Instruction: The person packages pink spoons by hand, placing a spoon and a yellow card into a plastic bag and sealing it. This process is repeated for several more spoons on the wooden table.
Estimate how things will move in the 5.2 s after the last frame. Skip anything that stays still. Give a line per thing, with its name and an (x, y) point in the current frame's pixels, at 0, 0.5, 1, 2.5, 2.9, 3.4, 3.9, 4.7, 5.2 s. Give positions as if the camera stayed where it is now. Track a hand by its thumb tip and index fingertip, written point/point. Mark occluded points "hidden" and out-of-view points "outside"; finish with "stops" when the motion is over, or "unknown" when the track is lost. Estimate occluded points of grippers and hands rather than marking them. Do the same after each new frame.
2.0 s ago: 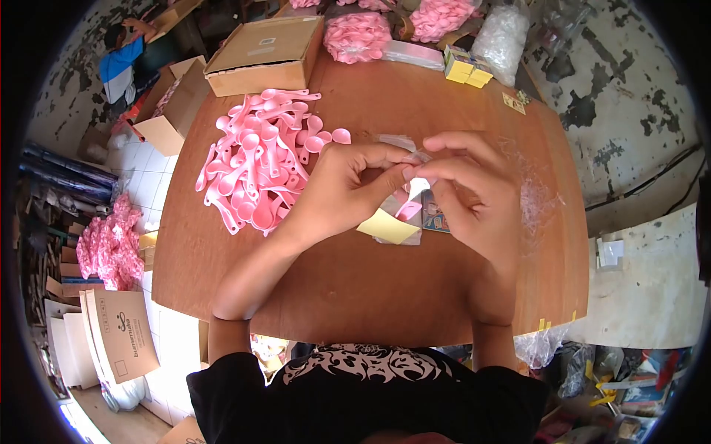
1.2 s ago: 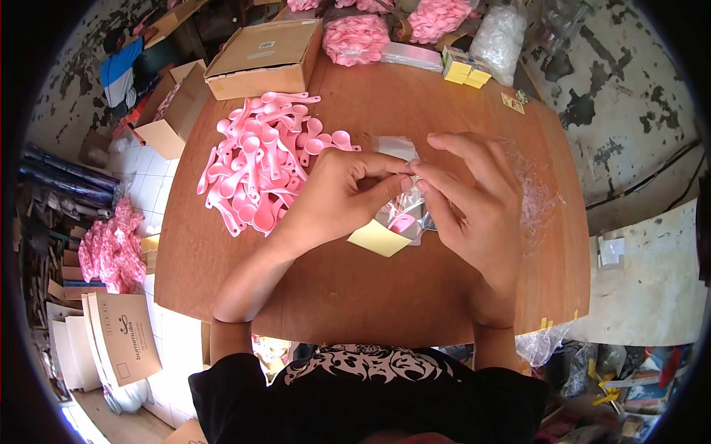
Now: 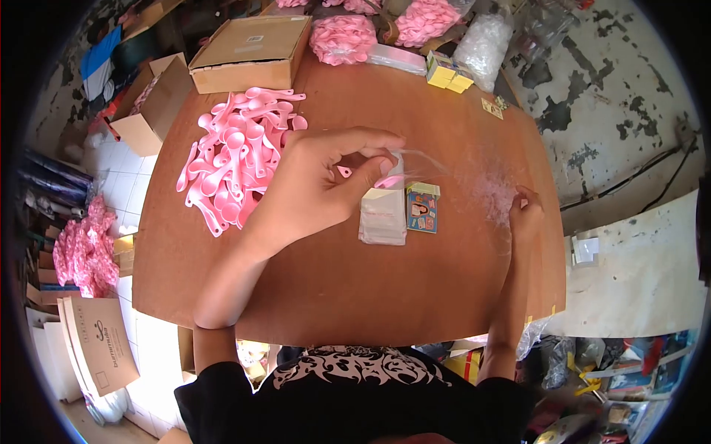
clear bag with pink spoon and yellow card: (386, 184) (380, 193) (397, 200) (205, 313) hidden hidden hidden hidden hidden
clear plastic bag: (383, 209) (383, 209) (383, 209) (383, 209) (383, 209) (383, 209) (383, 196) (392, 140) (386, 128)
left hand: (384, 159)/(395, 136) (385, 158)/(391, 134) (383, 160)/(389, 147) (189, 317)/(180, 295) (153, 347)/(151, 346) (85, 299)/(78, 287) (418, 173)/(436, 146) (377, 140)/(375, 137) (372, 124)/(369, 121)
right hand: (519, 194)/(519, 184) (410, 182)/(406, 164) (434, 165)/(430, 155) (578, 394)/(549, 385) (568, 379)/(551, 383) (418, 229)/(415, 221) (386, 203)/(387, 201) (418, 201)/(422, 193) (424, 233)/(424, 214)

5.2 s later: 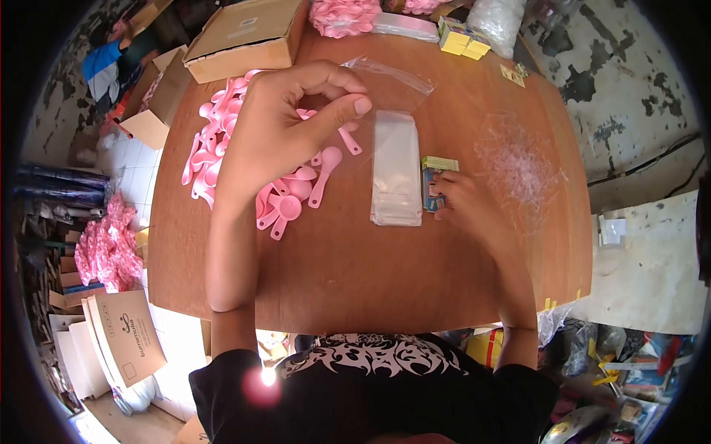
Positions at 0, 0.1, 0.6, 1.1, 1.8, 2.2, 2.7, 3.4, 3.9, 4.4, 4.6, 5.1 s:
clear plastic bag: (383, 100) (382, 98) (377, 88) (404, 143) (405, 159) (404, 163) (402, 155) (392, 169) (365, 124) (326, 99) (332, 103) (347, 119)
yellow card with printed front: (437, 189) (437, 189) (438, 189) (466, 101) (447, 120) (420, 135) (401, 157) (386, 176) (347, 154) (309, 137) (314, 142) (321, 156)
pink plastic spoon: (324, 174) (324, 174) (324, 174) (324, 174) (324, 174) (324, 174) (324, 174) (324, 174) (324, 174) (324, 174) (315, 204) (393, 177)
left hand: (363, 96)/(360, 94) (359, 100)/(358, 95) (355, 92)/(361, 88) (395, 141)/(397, 135) (406, 144)/(405, 144) (417, 146)/(414, 145) (416, 134)/(414, 131) (412, 153)/(424, 134) (360, 110)/(369, 80) (322, 94)/(325, 49) (328, 104)/(333, 60) (353, 111)/(361, 69)
right hand: (442, 213)/(442, 192) (445, 210)/(443, 195) (450, 196)/(450, 190) (508, 86)/(498, 72) (480, 97)/(470, 88) (440, 109)/(436, 103) (431, 132)/(426, 122) (413, 181)/(408, 158) (419, 124)/(407, 108) (336, 189)/(324, 183) (333, 197)/(331, 192) (392, 176)/(396, 117)

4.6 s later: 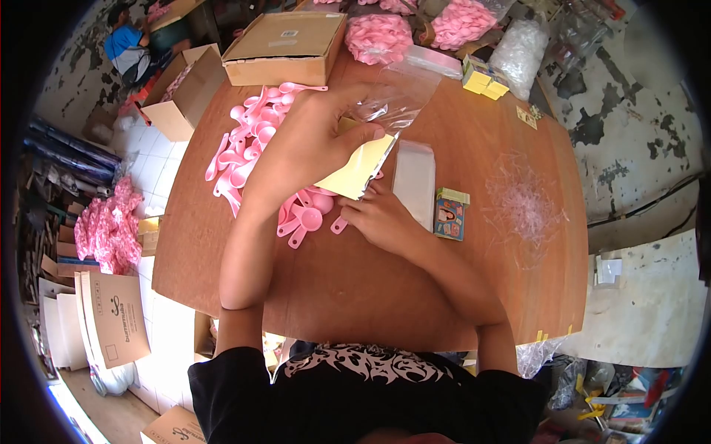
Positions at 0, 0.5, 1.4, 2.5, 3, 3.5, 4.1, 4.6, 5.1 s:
clear plastic bag: (378, 131) (386, 146) (420, 195) (428, 186) (421, 250) (410, 252) (432, 211) (439, 208) (446, 206)
yellow card with printed front: (357, 162) (358, 175) (393, 213) (408, 210) (417, 227) (407, 231) (423, 226) (425, 223) (431, 220)
pink plastic spoon: (343, 218) (433, 201) (502, 156) (440, 173) (421, 236) (411, 237) (435, 208) (440, 209) (447, 208)
left hand: (373, 131)/(382, 93) (391, 140)/(403, 104) (424, 194)/(447, 159) (435, 199)/(457, 140) (435, 183)/(444, 131) (428, 177)/(441, 134) (443, 199)/(453, 164) (445, 172)/(449, 167) (446, 159)/(447, 163)
right hand: (354, 215)/(353, 210) (422, 201)/(432, 152) (512, 139)/(534, 119) (461, 158)/(465, 147) (461, 168)/(464, 159) (427, 298)/(425, 280) (456, 182)/(459, 180) (459, 176)/(462, 174) (460, 169)/(464, 164)

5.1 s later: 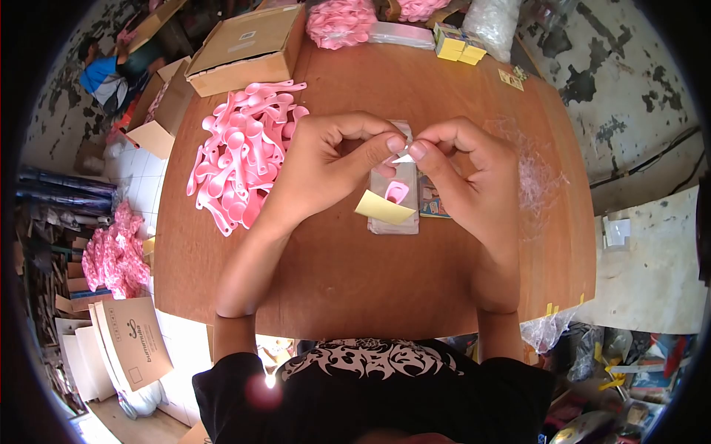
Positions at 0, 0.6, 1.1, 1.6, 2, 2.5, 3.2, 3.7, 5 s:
clear plastic bag: (392, 192) (386, 191) (392, 187) (402, 210) (357, 198) (382, 200) (417, 191) (406, 188) (414, 199)
yellow card with printed front: (384, 209) (375, 207) (383, 198) (365, 206) (347, 214) (373, 216) (414, 207) (400, 204) (413, 215)
pink plastic spoon: (396, 194) (392, 194) (394, 186) (382, 191) (368, 196) (388, 203) (416, 186) (403, 172) (414, 172)
thin clear adhesive backing strip: hidden hidden (404, 156) (450, 178) (524, 177) hidden hidden hidden hidden
left hand: (397, 136)/(402, 140) (393, 139)/(397, 147) (394, 161)/(402, 147) (395, 193)/(417, 180) (374, 157)/(389, 135) (392, 164)/(405, 139) (406, 187)/(416, 145) (395, 148)/(398, 127) (368, 157)/(396, 146)
right hand: (415, 144)/(420, 138) (416, 149)/(415, 139) (417, 154)/(419, 141) (472, 150)/(475, 150) (547, 155)/(540, 154) (442, 193)/(441, 165) (446, 158)/(447, 146) (446, 157)/(442, 140) (464, 165)/(450, 158)

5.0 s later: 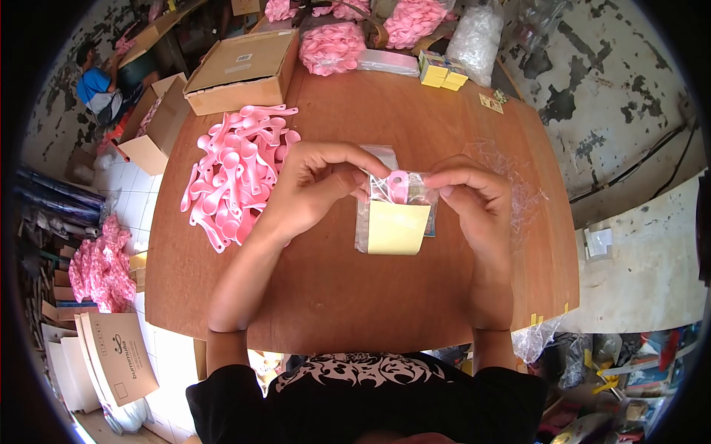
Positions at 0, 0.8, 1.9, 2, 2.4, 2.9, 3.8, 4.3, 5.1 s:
clear plastic bag: (363, 211) (363, 211) (363, 211) (363, 211) (363, 211) (382, 201) (388, 275) (355, 274) (352, 286)
yellow card with printed front: (430, 220) (430, 220) hidden hidden hidden hidden (419, 218) (430, 195) (388, 204)
left hand: (358, 178)/(382, 169) (387, 203)/(388, 148) (133, 342)/(128, 349) (104, 310)/(94, 307) (362, 191)/(367, 181) (372, 177)/(376, 165) (393, 196)/(393, 184) (379, 198)/(380, 192) (381, 210)/(386, 197)
right hand: (441, 184)/(428, 178) (421, 194)/(434, 169) (382, 223)/(381, 214) (382, 223)/(382, 218) (385, 221)/(385, 220) (389, 208)/(387, 207) (423, 235)/(423, 230) (465, 191)/(459, 181) (417, 184)/(416, 180)

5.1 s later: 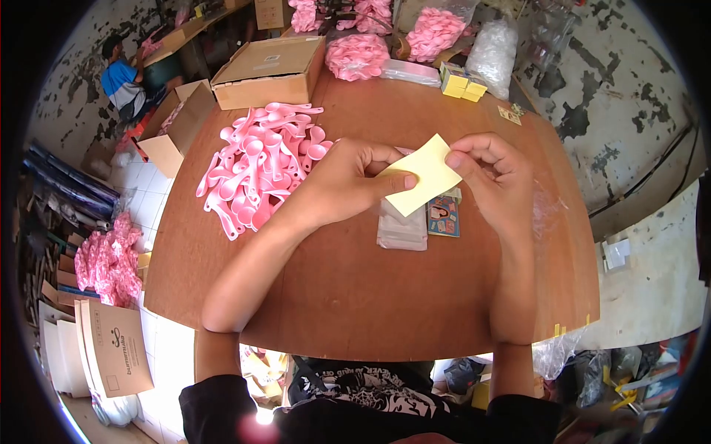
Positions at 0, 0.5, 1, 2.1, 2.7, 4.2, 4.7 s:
clear plastic bag: (402, 195) (404, 191) (395, 197) (329, 116) (369, 157) (402, 194) (407, 198)
yellow card with printed front: (420, 175) (415, 174) (393, 199) (302, 164) (335, 205) (401, 217) (399, 228)
pink plastic spoon: hidden hidden hidden hidden (475, 119) hidden (406, 194)
left hand: (414, 180)/(417, 173) (414, 168)/(418, 164) (412, 165)/(419, 155) (327, 127)/(314, 104) (374, 173)/(374, 148) (413, 183)/(403, 132) (398, 155)/(403, 150)
right hand: (451, 151)/(450, 150) (440, 151)/(443, 146) (419, 181)/(415, 167) (280, 185)/(279, 165) (484, 101)/(495, 80) (429, 137)/(425, 120) (439, 138)/(441, 122)

